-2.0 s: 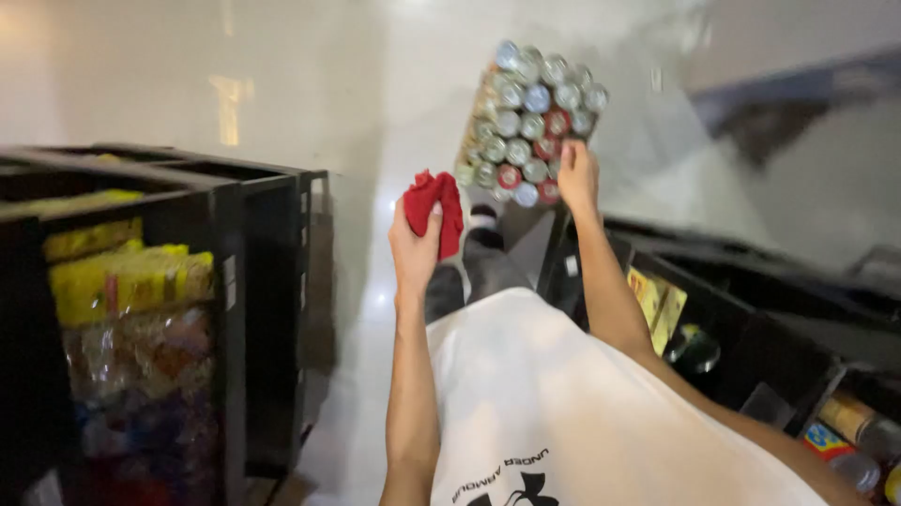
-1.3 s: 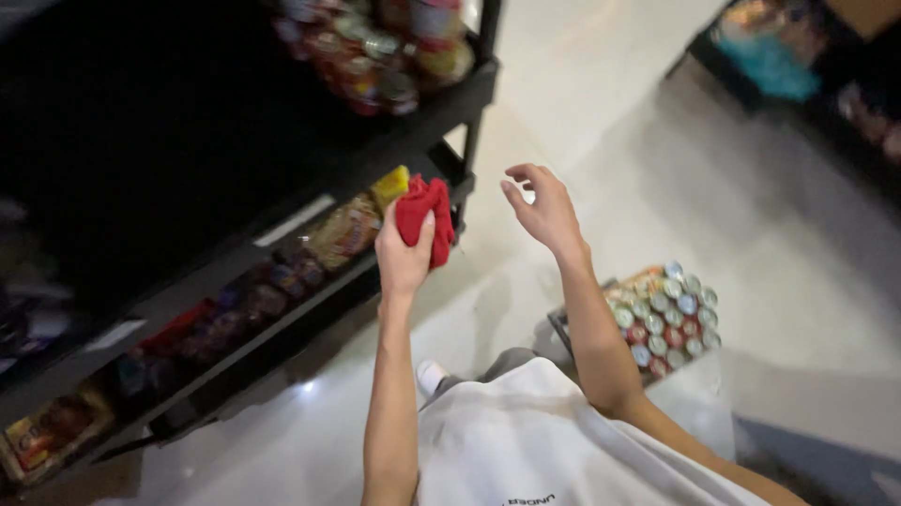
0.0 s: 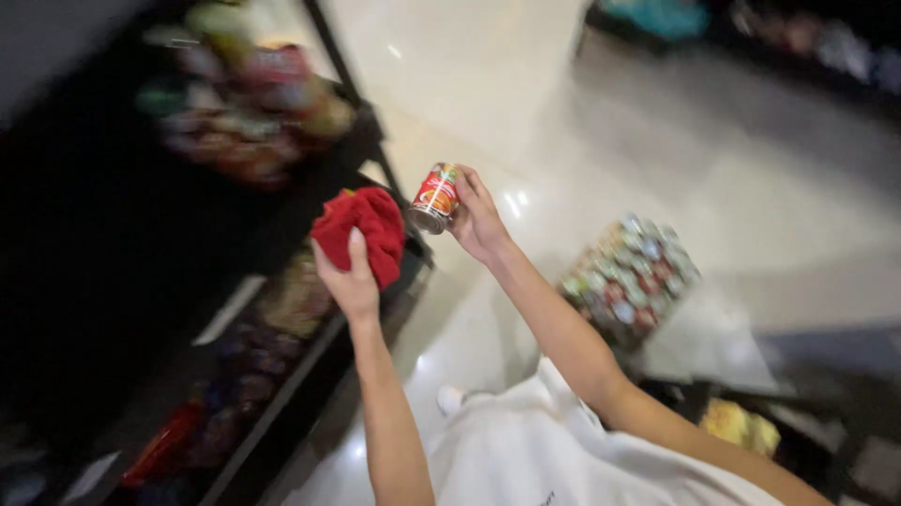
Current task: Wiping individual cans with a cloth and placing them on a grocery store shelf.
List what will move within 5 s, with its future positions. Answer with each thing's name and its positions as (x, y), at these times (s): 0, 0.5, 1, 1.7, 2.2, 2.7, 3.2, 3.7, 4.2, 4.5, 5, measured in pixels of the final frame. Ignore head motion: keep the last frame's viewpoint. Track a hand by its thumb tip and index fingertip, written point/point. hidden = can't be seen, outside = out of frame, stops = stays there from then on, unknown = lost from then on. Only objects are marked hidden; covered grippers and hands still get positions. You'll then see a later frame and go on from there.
red cloth: (360, 233) (584, 217) (652, 249) (627, 246) (567, 250) (367, 280) (228, 262) (225, 249) (261, 261) (381, 224) (632, 207)
small red can with silver lid: (436, 197) (654, 246) (711, 275) (687, 286) hidden hidden hidden hidden hidden hidden hidden
small red can with red lid: hidden hidden hidden hidden hidden hidden (224, 173) (247, 148) (285, 166) (454, 182) (707, 209)
left hand: (354, 231)/(335, 214) (585, 213)/(572, 197) (655, 245)/(644, 235) (630, 241)/(617, 234) (568, 243)/(555, 237) (365, 274)/(346, 271) (215, 266)/(194, 271) (199, 247)/(179, 256) (236, 262)/(235, 251) (360, 218)/(353, 195) (630, 192)/(624, 181)
right hand: (461, 176)/(447, 167) (642, 256)/(649, 232) (704, 283)/(717, 266) (678, 289)/(691, 275) (675, 262)/(674, 245) (468, 221)/(463, 211) (254, 189)/(232, 152) (246, 162)/(227, 119) (282, 190)/(284, 125) (436, 197)/(469, 152) (690, 209)/(730, 197)

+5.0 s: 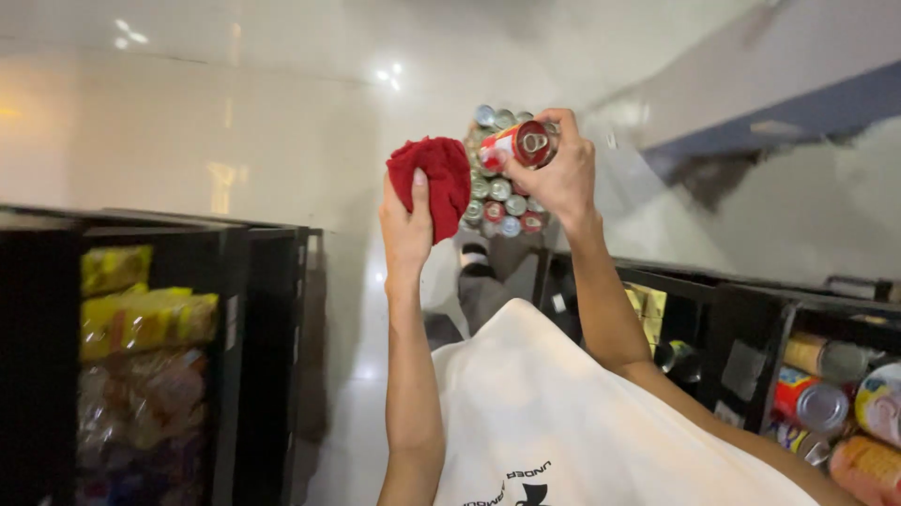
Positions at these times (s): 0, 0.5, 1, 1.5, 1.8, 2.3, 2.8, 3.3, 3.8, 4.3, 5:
red cloth: (431, 184) (502, 162) (480, 173) (407, 196) (288, 273) outside outside outside outside (262, 220) (488, 114)
small red can with red lid: (517, 145) (572, 148) (561, 152) stops
small red can with red lid: outside outside outside outside outside outside outside outside outside (317, 181) (571, 80)
left hand: (418, 171)/(409, 149) (497, 149)/(488, 141) (478, 162)/(468, 156) (401, 188)/(388, 178) (275, 270)/(258, 259) outside outside outside outside (233, 214)/(216, 192) (492, 107)/(474, 97)
right hand: (499, 153)/(536, 120) (562, 151)/(590, 137) (551, 155)/(567, 131) (551, 148)/(560, 129) (464, 150)/(469, 131) (105, 321)/(121, 286) outside outside outside (338, 178)/(336, 142) (554, 96)/(577, 68)

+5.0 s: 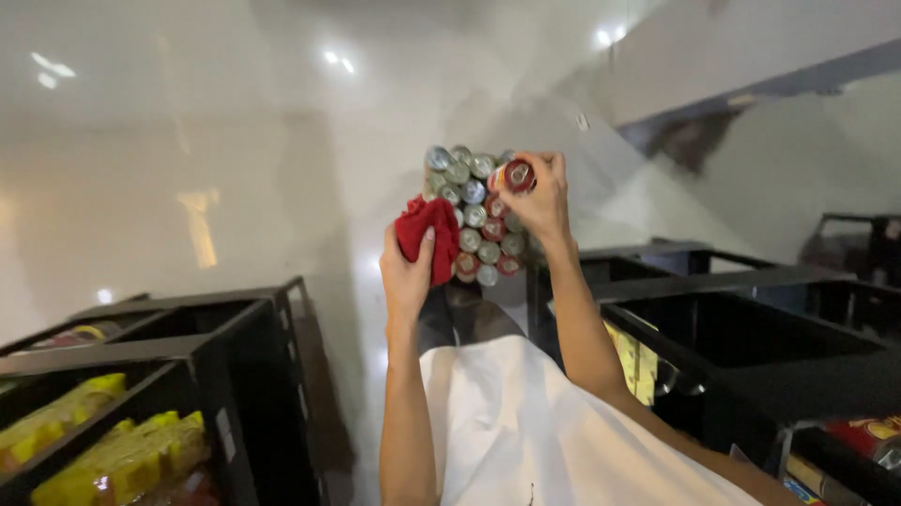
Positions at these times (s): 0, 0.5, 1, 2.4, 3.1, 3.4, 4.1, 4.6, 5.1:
red cloth: (428, 235) (422, 233) (418, 254) outside outside outside outside (445, 332) (421, 267)
small red can with red lid: (512, 177) (539, 160) (526, 168) hidden hidden (524, 190) stops
small red can with silver lid: outside outside outside outside outside outside (454, 427) (523, 213) (519, 164)
left hand: (429, 230)/(409, 217) (423, 229)/(407, 222) (418, 250)/(401, 240) outside outside outside outside (471, 341)/(435, 329) (428, 259)/(408, 255)
right hand: (498, 187)/(518, 153) (527, 166)/(551, 148) (526, 159)/(530, 151) outside outside outside (469, 456)/(492, 404) (530, 225)/(548, 195) (507, 164)/(527, 148)

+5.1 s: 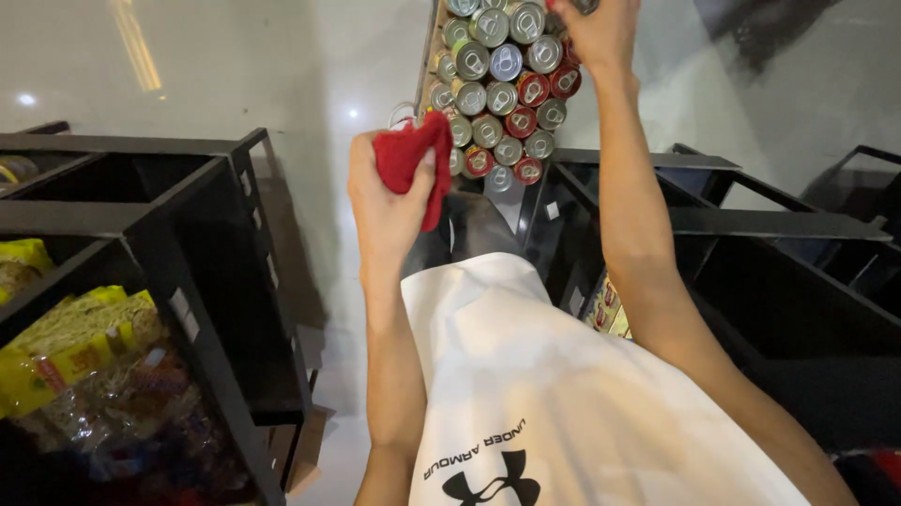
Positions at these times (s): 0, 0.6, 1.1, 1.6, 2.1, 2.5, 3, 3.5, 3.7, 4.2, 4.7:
red cloth: (414, 162) (393, 162) (327, 242) (187, 454) outside outside outside outside (197, 465) (395, 266) (387, 216)
small red can with silver lid: outside outside outside outside outside outside outside outside (215, 469) (522, 187) (467, 150)
left hand: (426, 152)/(397, 139) (404, 150)/(375, 140) (331, 231)/(299, 226) (175, 455)/(150, 451) outside outside outside outside (188, 473)/(158, 458) (396, 264)/(374, 244) (386, 206)/(369, 196)
right hand: (555, 3)/outside outside (497, 40)/(491, 28) (220, 300)/(209, 284) outside outside outside outside outside (497, 200)/(531, 169) (463, 165)/(464, 136)

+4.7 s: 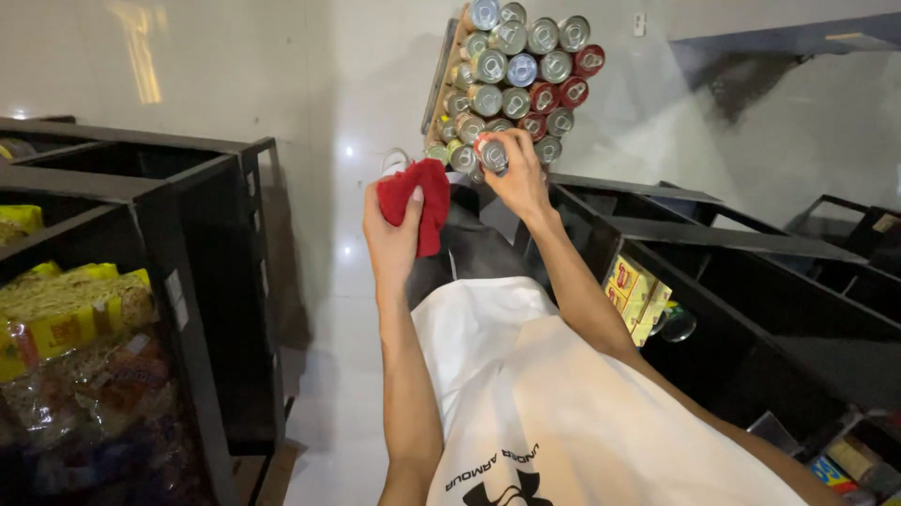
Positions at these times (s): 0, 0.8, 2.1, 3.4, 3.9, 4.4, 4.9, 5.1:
red cloth: (415, 201) (305, 310) outside outside outside (341, 365) (400, 237) (397, 227)
small red can with red lid: hidden hidden hidden outside outside (461, 289) (536, 134) (520, 122)
left hand: (417, 190)/(399, 181) (298, 301)/(274, 289) outside outside outside (349, 364)/(315, 336) (409, 229)/(380, 205) (405, 218)/(376, 197)
right hand: (486, 167)/(490, 137) (398, 235)/(391, 192) outside outside outside (444, 307)/(475, 275) (517, 150)/(543, 118) (506, 136)/(522, 105)

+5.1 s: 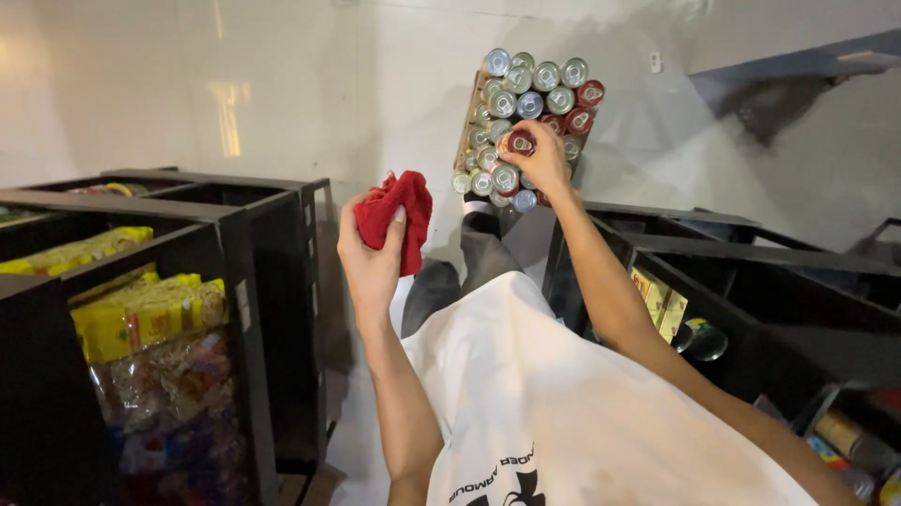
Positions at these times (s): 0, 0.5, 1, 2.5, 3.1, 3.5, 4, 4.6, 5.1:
red cloth: (394, 218) (371, 235) (197, 409) outside (265, 387) (440, 229) (475, 162) (445, 167) (350, 249)
small red and yellow can with red lid: hidden hidden hidden outside (372, 337) (605, 158) (540, 112) (515, 127) hidden
left hand: (400, 210)/(378, 194) (376, 227)/(352, 213) (191, 405)/(161, 400) outside (264, 385)/(235, 369) (445, 224)/(422, 200) (479, 157)/(458, 138) (450, 156)/(426, 139) (350, 243)/(319, 229)
right hand: (504, 156)/(516, 129) (502, 135)/(506, 117) (250, 296)/(241, 279) outside (381, 319)/(391, 287) (580, 161)/(616, 129) (526, 129)/(539, 99) (516, 115)/(515, 106) (407, 140)/(401, 128)

